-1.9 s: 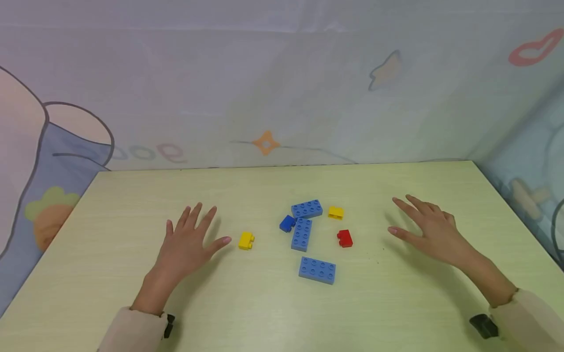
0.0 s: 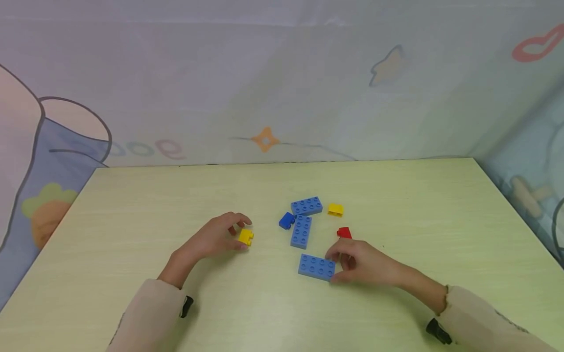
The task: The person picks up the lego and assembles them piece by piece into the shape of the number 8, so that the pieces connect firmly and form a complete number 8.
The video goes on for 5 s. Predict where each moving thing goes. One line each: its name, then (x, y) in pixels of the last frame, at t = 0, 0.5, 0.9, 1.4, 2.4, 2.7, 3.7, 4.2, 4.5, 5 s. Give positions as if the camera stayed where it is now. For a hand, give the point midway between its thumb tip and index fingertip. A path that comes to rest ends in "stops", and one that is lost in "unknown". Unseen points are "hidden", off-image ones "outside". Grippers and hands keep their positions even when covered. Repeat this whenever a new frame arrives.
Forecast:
small yellow brick: (246, 237) (246, 237) (246, 237) (246, 235) (270, 243) (281, 249) (301, 259) stops
left hand: (249, 233) (250, 234) (249, 236) (250, 235) (272, 241) (281, 246) (300, 255) stops

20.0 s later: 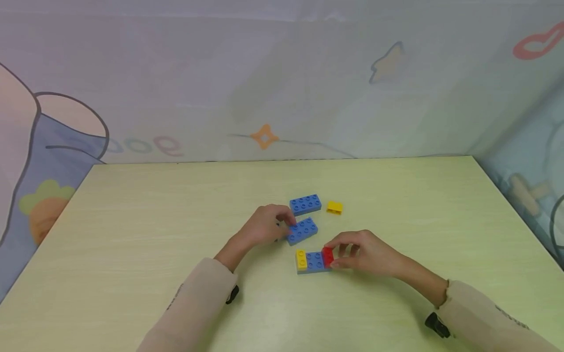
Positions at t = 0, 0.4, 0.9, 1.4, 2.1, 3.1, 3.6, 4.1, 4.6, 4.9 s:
light blue 2x4 brick: (302, 231) (299, 231) (305, 228) (316, 248) (317, 254) stops
small yellow brick: (334, 207) (334, 207) (334, 207) (334, 207) (334, 207) (334, 207) (332, 209) (331, 210) (335, 228) (338, 236)
left hand: (291, 226) (293, 230) (296, 227) (305, 244) (306, 249) stops
right hand: (324, 254) (324, 253) (324, 253) (327, 243) (327, 247) (338, 223) (336, 211) (328, 209) (330, 228) (330, 238)

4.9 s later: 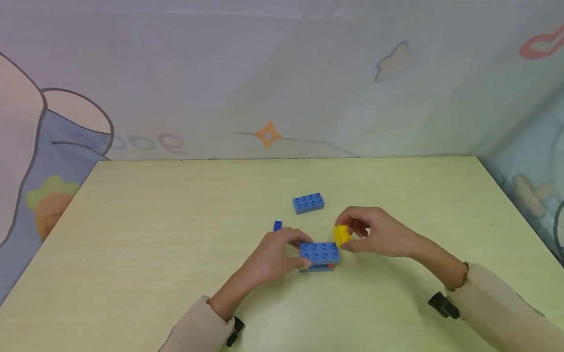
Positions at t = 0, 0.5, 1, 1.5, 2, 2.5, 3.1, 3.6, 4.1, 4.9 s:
small dark blue brick: (278, 226) (278, 226) (278, 226) (278, 226) (278, 228) (300, 235) (306, 246) (306, 246) (306, 247) hidden
small yellow brick: (342, 235) (337, 246) stops
left hand: (307, 248) (307, 248) (307, 248) (293, 234) (279, 226) (300, 237) (307, 245) stops
right hand: (333, 236) (330, 245) (327, 245) (327, 245) (327, 245) (327, 244) (326, 245) (327, 245) (330, 217) unknown

